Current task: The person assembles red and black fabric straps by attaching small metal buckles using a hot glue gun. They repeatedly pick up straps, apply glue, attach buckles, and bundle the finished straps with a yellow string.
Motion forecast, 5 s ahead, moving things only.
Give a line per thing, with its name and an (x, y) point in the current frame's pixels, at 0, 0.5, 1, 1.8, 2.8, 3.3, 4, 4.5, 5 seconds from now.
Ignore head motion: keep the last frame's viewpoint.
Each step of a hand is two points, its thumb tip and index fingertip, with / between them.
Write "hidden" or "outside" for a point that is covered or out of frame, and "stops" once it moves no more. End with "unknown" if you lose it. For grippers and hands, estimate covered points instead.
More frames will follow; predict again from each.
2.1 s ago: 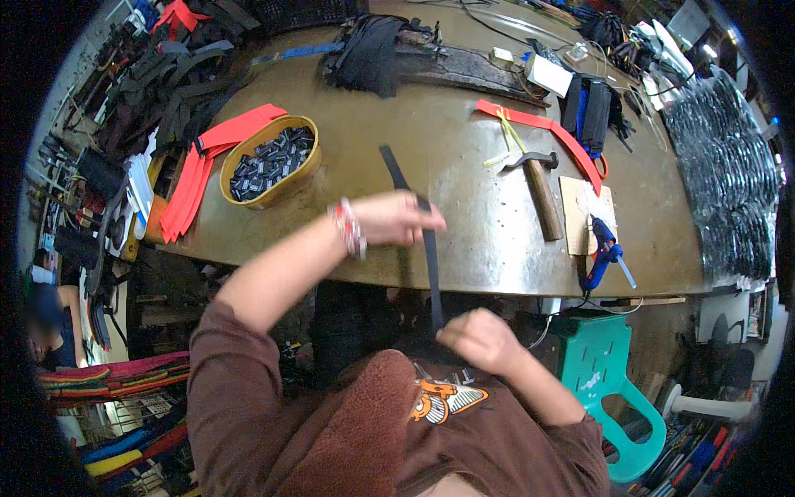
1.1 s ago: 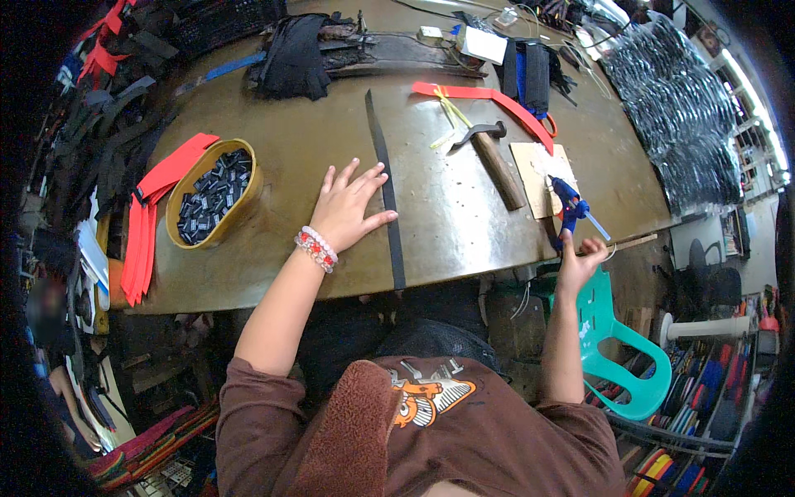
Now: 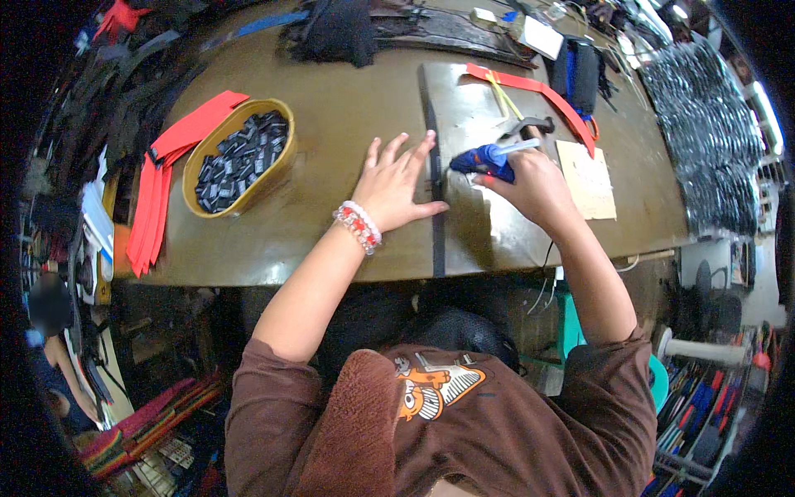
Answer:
red V-shaped strap: (544, 88) (544, 88) (549, 77) (436, 171) (433, 171) (435, 172) (429, 169) (424, 168) (425, 176)
yellow string: (501, 96) (501, 96) (502, 95) hidden (390, 285) stops
blue hot glue gun: (486, 162) (608, 210) (609, 210) (611, 210) (545, 158) (484, 162) (609, 201) (612, 207) (612, 207)
left hand: (444, 206)/(431, 134) (437, 209)/(428, 140) (439, 211)/(430, 141) (410, 176)/(397, 177) (419, 176)/(419, 143) (421, 176)/(421, 147) (243, 146)/(251, 132) (222, 125)/(219, 124) (291, 111)/(282, 110)
right hand: (486, 182)/(504, 164) (588, 229)/(607, 231) (551, 90)/(558, 78) (454, 178)/(453, 166) (533, 176)/(553, 169) (471, 178)/(494, 167) (598, 218)/(614, 219) (482, 223)/(485, 207) (474, 234)/(477, 228)

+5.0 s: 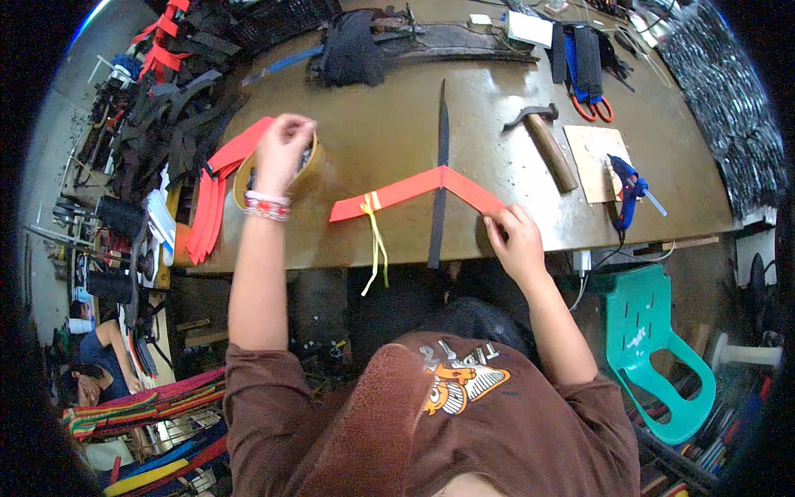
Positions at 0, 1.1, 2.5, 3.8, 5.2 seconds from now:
black fabric strap: (443, 162) (436, 161) (434, 131) (407, 159) (418, 171)
red V-shaped strap: (442, 175) (455, 175) (456, 189) (461, 179) (445, 193)
yellow string: (375, 234) (375, 234) (375, 234) (429, 309) (427, 267)
wooden-handled hammer: (547, 145) (547, 145) (547, 145) (571, 172) (567, 183)
small black-and-white tag: (309, 128) (444, 177) hidden hidden hidden
left hand: (315, 129)/(310, 129) (450, 276)/(458, 253) (434, 206)/(451, 187) (453, 195)/(455, 195) (434, 225)/(438, 221)
right hand: (488, 225)/(491, 218) (497, 221)/(498, 213) (456, 174)/(450, 166) (570, 195)/(571, 165) (458, 209)/(444, 186)

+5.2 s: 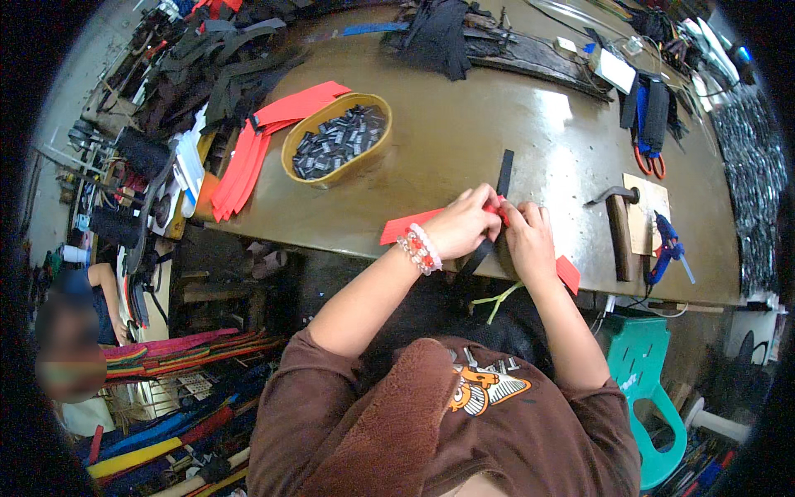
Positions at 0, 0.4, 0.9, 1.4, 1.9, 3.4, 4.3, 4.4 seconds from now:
red V-shaped strap: (499, 206) (502, 198) (504, 199) (504, 200) (505, 201) (486, 220) (544, 205) (544, 205)
yellow oval bowl of tags: (337, 139) (337, 139) (337, 139) (344, 138) (319, 169) stops
small black-and-white tag: hidden hidden hidden hidden hidden (415, 191) (454, 209) (459, 212)
left hand: (487, 237)/(491, 235) (334, 165)/(327, 151) (365, 125)/(355, 116) (355, 139)/(348, 128) (339, 207)/(338, 197) (410, 187)/(410, 178) (430, 194)/(431, 190) (441, 200)/(440, 195)
right hand: (512, 228)/(505, 202) (521, 215)/(510, 192) (522, 213)/(513, 195) (522, 216)/(515, 197) (523, 217)/(514, 201) (505, 230)/(512, 212) (546, 245)/(537, 218) (567, 310)/(561, 284)

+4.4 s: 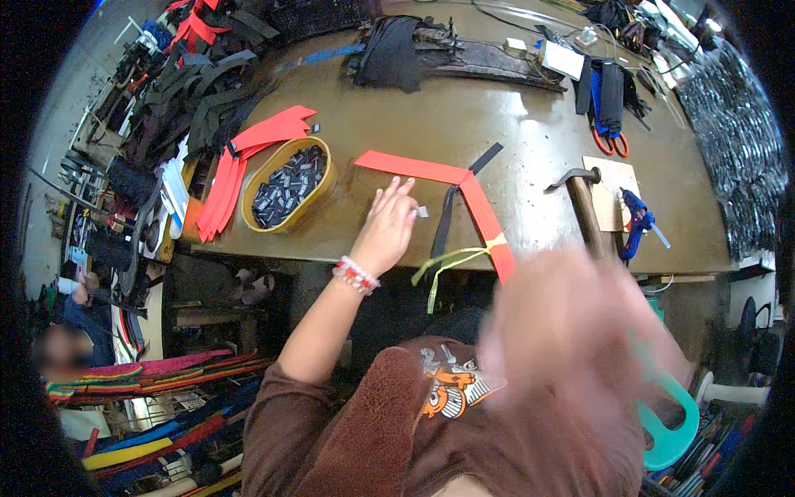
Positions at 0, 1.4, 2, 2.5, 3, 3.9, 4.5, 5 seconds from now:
blue hot glue gun: (637, 220) (637, 220) (637, 220) (637, 220) (637, 220) (502, 199) (616, 185) (637, 221)
small black-and-white tag: (421, 212) (302, 167) (475, 249) (478, 269) (479, 251) (409, 204) (403, 206) (482, 279)
left hand: (403, 203)/(402, 199) (304, 171)/(303, 169) (474, 261)/(471, 244) (465, 270)/(465, 252) (462, 242)/(465, 235) (399, 207)/(403, 203) (392, 210)/(395, 205) (467, 273)/(468, 268)
right hand: (498, 266)/(482, 238) (504, 209)/(500, 197) (484, 255)/(483, 237) (481, 272)/(480, 258) (531, 250)/(538, 241) (490, 217)/(519, 207) (598, 189)/(608, 186) (494, 284)/(498, 279)

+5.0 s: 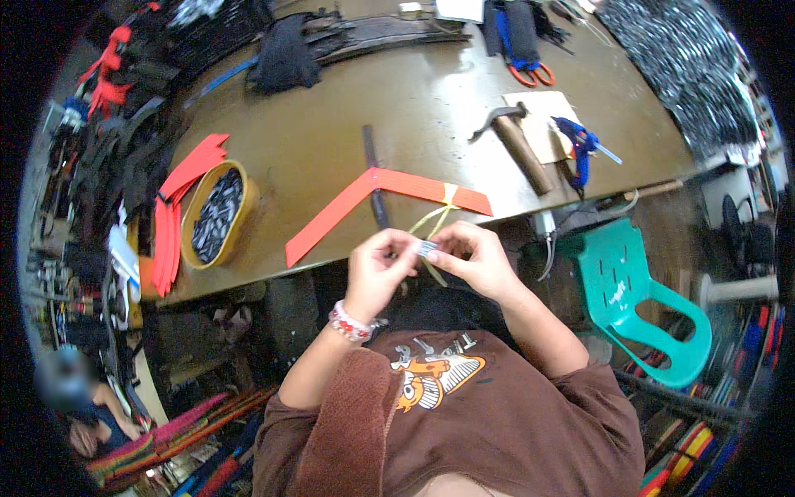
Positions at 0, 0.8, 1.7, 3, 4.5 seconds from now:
black fabric strap: (375, 193) (380, 193) (361, 172) (392, 136) (392, 136)
red V-shaped strap: (375, 178) (378, 177) (368, 187) (401, 186) (388, 194)
wooden-handled hammer: (518, 147) (518, 147) (518, 147) (422, 149) (465, 148)
small black-and-white tag: (426, 248) (371, 176) hidden (402, 194) (402, 194)
left hand: (408, 247)/(409, 241) (370, 193)/(373, 182) (362, 146)/(358, 141) (432, 250)/(424, 203) (423, 252)/(418, 208)
right hand: (441, 250)/(446, 243) (393, 176)/(400, 170) (390, 187)/(374, 177) (434, 169)/(434, 133) (536, 229)/(554, 221)

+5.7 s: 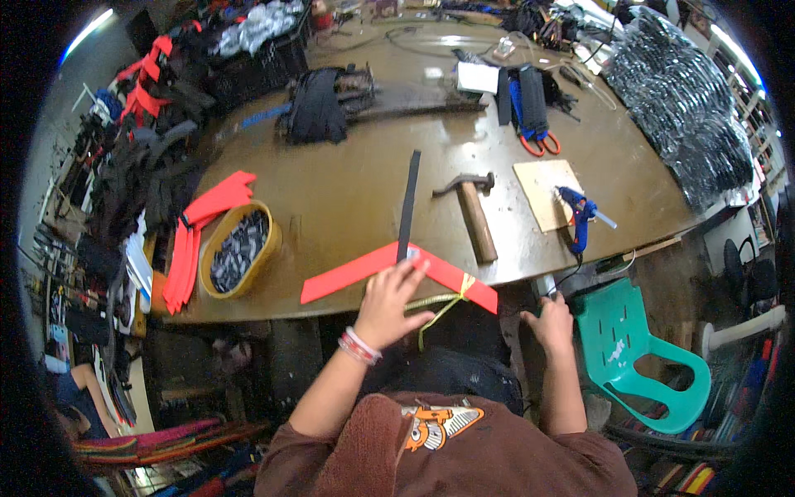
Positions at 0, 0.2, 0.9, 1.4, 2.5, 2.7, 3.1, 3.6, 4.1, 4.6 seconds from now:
red V-shaped strap: (402, 252) (402, 252) (404, 248) (403, 252) (397, 255) (397, 253) (397, 250) (396, 246) (374, 246) (377, 249)
yellow string: (442, 304) (442, 304) (442, 304) (442, 304) (444, 328) (437, 332) (455, 328) (475, 295) (626, 289) (547, 318)
left hand: (427, 315)/(425, 263) (401, 289)/(408, 248) (456, 280)/(454, 236) (462, 275)/(448, 222) (444, 278)/(443, 228) (463, 278)/(443, 225) unknown
right hand: (525, 317)/(545, 303) (528, 293)/(538, 279) (448, 305)/(451, 299) (484, 307)/(485, 297) (441, 301)/(445, 295) (455, 299)/(454, 293) (404, 375)/(394, 357) (468, 288)/(464, 279) (648, 291)/(648, 279) (496, 304)/(494, 287)

